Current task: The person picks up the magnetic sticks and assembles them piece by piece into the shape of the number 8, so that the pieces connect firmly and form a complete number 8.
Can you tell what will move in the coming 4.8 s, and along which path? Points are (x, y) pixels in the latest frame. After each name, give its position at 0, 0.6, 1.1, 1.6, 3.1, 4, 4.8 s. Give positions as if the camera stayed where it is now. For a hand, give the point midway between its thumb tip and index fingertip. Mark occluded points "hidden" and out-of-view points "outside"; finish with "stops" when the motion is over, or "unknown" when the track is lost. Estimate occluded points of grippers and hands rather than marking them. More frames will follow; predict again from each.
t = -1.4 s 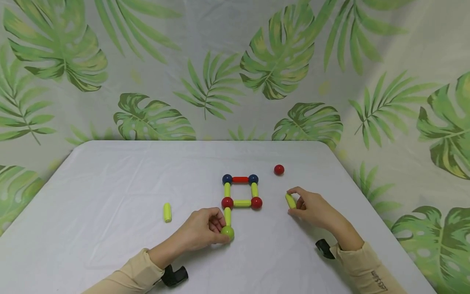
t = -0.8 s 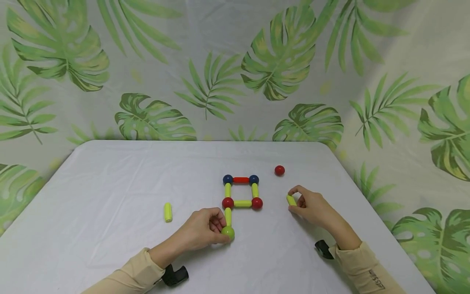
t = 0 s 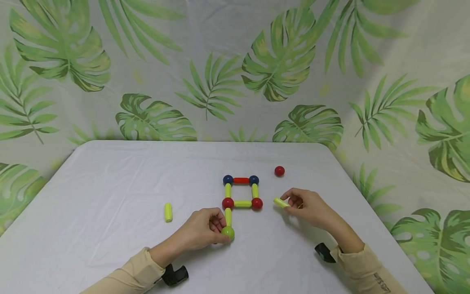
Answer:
yellow-green magnetic stick: (282, 203) (265, 218) (251, 229) (245, 233) stops
right hand: (285, 205) (271, 219) (257, 228) (250, 233) (268, 202) (282, 167) (282, 170)

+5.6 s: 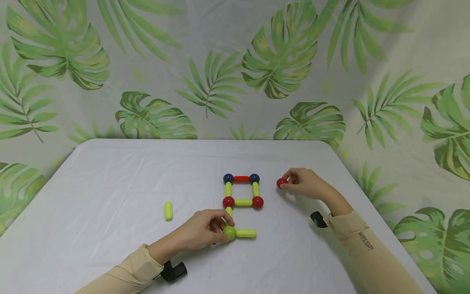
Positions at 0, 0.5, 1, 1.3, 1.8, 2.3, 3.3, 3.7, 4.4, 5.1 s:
red magnetic ball: (282, 184) (280, 204) (270, 219) (266, 224) (264, 228) stops
left hand: (235, 232) (235, 230) (235, 228) (235, 228) (235, 228) (235, 228) (234, 227) (217, 213) (178, 198) (179, 205)
right hand: (285, 184) (282, 205) (273, 221) (270, 225) (268, 228) (267, 229) (269, 220) (268, 202) (265, 197) (263, 198)

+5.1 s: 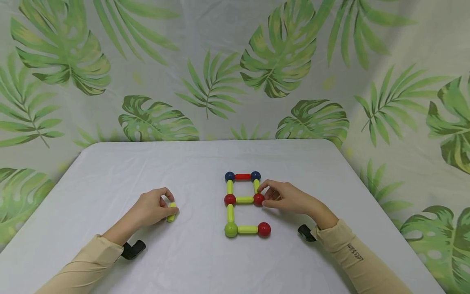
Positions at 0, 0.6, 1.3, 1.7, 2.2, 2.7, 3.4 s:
yellow-green magnetic stick: (172, 212) (179, 213) (204, 207) (226, 204) (249, 203) (265, 210) (266, 214)
left hand: (180, 206) (186, 210) (210, 204) (229, 201) (251, 199) (265, 206) (267, 211)

